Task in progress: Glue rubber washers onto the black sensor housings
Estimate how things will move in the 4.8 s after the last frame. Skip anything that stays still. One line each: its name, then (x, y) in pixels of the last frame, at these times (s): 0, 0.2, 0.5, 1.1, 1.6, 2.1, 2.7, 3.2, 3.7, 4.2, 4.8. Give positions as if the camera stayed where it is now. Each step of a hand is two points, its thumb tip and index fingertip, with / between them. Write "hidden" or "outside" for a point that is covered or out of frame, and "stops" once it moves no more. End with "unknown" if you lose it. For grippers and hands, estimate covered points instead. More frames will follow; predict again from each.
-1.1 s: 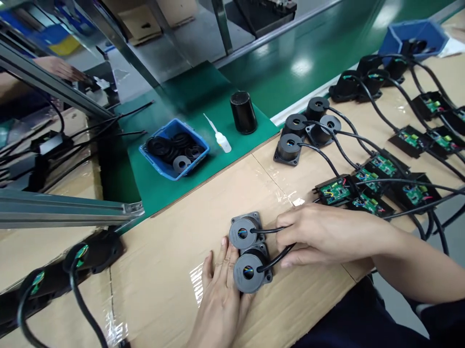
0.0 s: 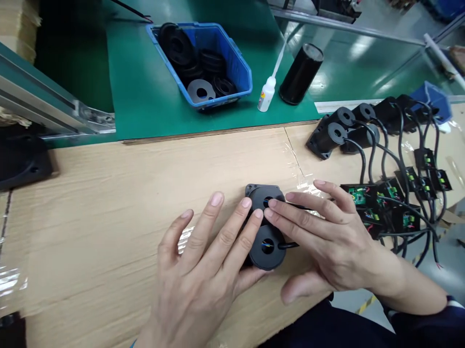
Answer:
black sensor housing with washer and cable: (267, 247) (267, 247) (267, 247) (259, 250) (256, 248) (273, 256) (272, 253) (279, 264) (292, 269) (282, 278) (282, 278)
black sensor housing with washer and cable: (264, 200) (264, 200) (264, 200) (264, 200) (264, 200) (264, 200) (264, 200) (264, 200) (264, 200) (262, 196) (280, 223)
left hand: (265, 256)/(261, 213) (268, 255)/(261, 213) (273, 259)/(265, 215) (265, 256)/(266, 216) (260, 273)/(253, 229) (273, 269)/(256, 243) (278, 273)/(261, 234) (279, 282)/(269, 248) (268, 307)/(228, 221) (279, 210)/(264, 185) (308, 227)/(286, 198)
right hand: (281, 298)/(271, 214) (274, 288)/(271, 216) (272, 270)/(270, 209) (270, 275)/(259, 263) (264, 273)/(263, 264) (283, 262)/(278, 250) (281, 287)/(275, 234) (287, 287)/(277, 248) (307, 287)/(295, 267) (294, 253)/(297, 218) (313, 247)/(314, 213)

